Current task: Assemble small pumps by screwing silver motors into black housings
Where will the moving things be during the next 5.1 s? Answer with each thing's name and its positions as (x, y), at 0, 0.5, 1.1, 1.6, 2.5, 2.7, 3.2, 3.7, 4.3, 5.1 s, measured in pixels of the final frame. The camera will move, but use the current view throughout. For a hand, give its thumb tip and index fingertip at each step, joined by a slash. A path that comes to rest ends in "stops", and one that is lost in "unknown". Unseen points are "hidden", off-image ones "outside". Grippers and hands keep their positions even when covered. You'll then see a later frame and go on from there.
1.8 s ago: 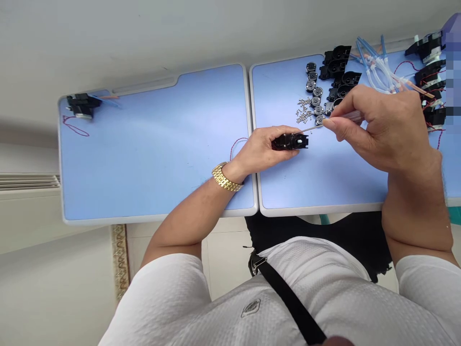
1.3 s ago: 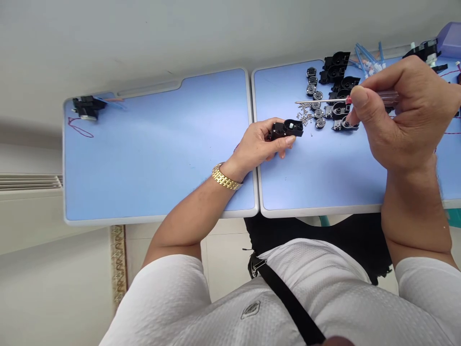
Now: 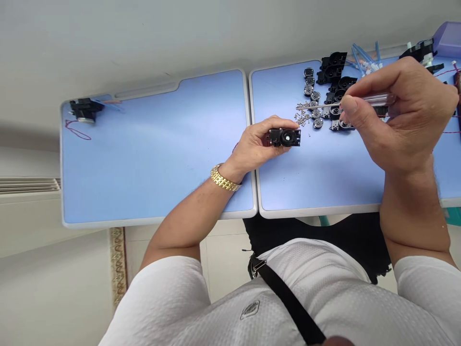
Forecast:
black pump housing with motor and red wire: (285, 137) (264, 113) (270, 116) (273, 119) (288, 144) (287, 146) (290, 148) stops
small screwdriver with clear and red handle: (342, 104) (333, 105) (327, 116) (329, 115) (334, 112) (334, 112) (332, 115) stops
left hand: (299, 151)/(297, 132) (276, 126)/(274, 111) (282, 125)/(278, 117) (283, 125)/(280, 119) (298, 156)/(304, 137) (297, 155)/(302, 138) (297, 158)/(306, 138) stops
right hand: (346, 104)/(351, 111) (335, 110)/(336, 113) (320, 126)/(324, 119) (323, 118)/(328, 118) (340, 113)/(332, 113) (340, 113)/(334, 115) (335, 114)/(330, 121) (327, 118)/(330, 123) (321, 121)/(331, 124) (321, 121)/(334, 123)

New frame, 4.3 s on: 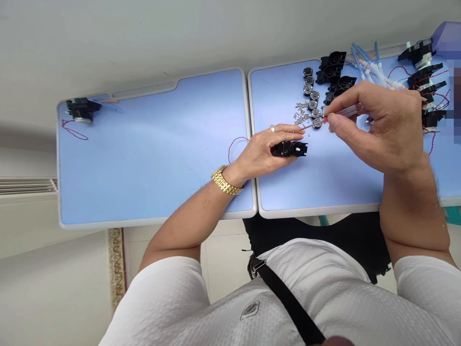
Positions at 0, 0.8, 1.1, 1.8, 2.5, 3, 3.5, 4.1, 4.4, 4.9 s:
black pump housing with motor and red wire: (290, 149) (290, 149) (289, 149) (278, 129) (278, 130) (279, 131) (280, 132) (281, 135) stops
small screwdriver with clear and red handle: (331, 117) (330, 117) (330, 118) (347, 111) (332, 125) (328, 127) (325, 130) (322, 134) stops
left hand: (297, 158)/(305, 140) (297, 158)/(304, 141) (295, 158)/(305, 140) (286, 143)/(290, 124) (287, 140)/(292, 122) (286, 141)/(292, 122) (287, 141)/(293, 124) (287, 142)/(294, 126) stops
right hand: (320, 121)/(331, 124) (320, 121)/(334, 123) (319, 121)/(334, 124) (355, 108)/(354, 113) (340, 120)/(330, 132) (335, 123)/(325, 133) (329, 127)/(319, 133) (327, 130)/(320, 140) (324, 137)/(316, 143) (320, 134)/(320, 138)

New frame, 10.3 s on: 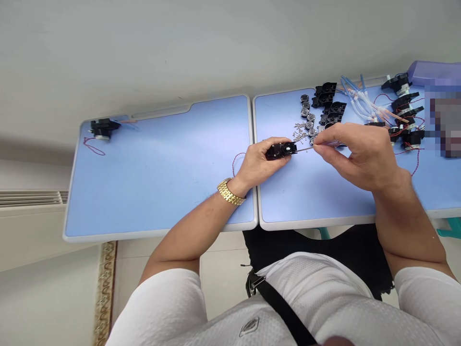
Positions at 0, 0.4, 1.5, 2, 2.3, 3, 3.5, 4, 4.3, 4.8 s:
right hand: (317, 145)/(311, 149) (309, 145)/(324, 147) (318, 146)/(313, 145) (319, 145)/(313, 140) (315, 146)/(321, 145) (317, 147)/(316, 146) (317, 145)/(311, 140) (309, 147)/(324, 147) (319, 145)/(313, 140) (311, 144)/(320, 142)

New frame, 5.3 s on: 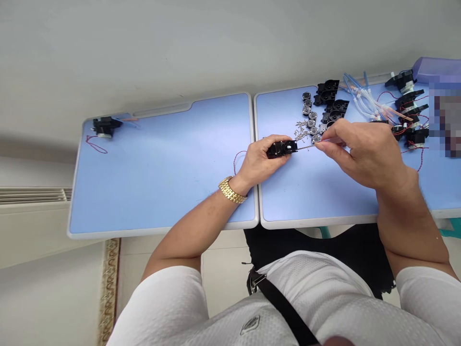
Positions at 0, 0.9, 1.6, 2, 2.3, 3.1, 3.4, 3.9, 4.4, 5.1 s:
black pump housing with motor and red wire: (282, 148) (282, 148) (282, 149) (282, 148) (282, 148) (278, 145) stops
small screwdriver with clear and red handle: (318, 145) (317, 145) (317, 145) (317, 143) (318, 146) (345, 120) (345, 120) (340, 123) stops
right hand: (316, 143)/(321, 143) (311, 146)/(328, 147) (311, 146)/(328, 148) (319, 142)/(317, 139) (314, 147)/(324, 144) (348, 119)/(352, 128) (350, 117)/(354, 126) (342, 120)/(347, 130) (340, 122)/(347, 133) (340, 123)/(346, 133)

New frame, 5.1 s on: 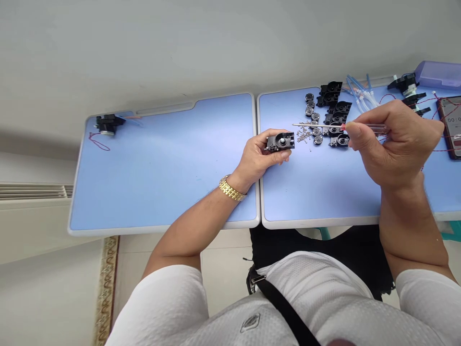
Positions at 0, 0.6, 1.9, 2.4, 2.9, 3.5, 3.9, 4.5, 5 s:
black pump housing with motor and red wire: (280, 142) (283, 146) (286, 151) (287, 157) (288, 156) (285, 160) (288, 157) stops
small screwdriver with clear and red handle: (342, 127) (337, 131) (298, 180) stops
left hand: (292, 156)/(289, 137) (295, 156)/(294, 137) (293, 159)/(300, 145) (296, 163)/(305, 151) (297, 163)/(304, 151) (292, 171)/(300, 160) (295, 167)/(304, 154) stops
right hand: (344, 125)/(350, 135) (337, 127)/(343, 138) (299, 155)/(296, 157) (302, 153)/(300, 164) (304, 153)/(301, 166) (301, 159)/(298, 172) (316, 137)/(308, 148) (300, 153)/(299, 167) (299, 154)/(301, 167)

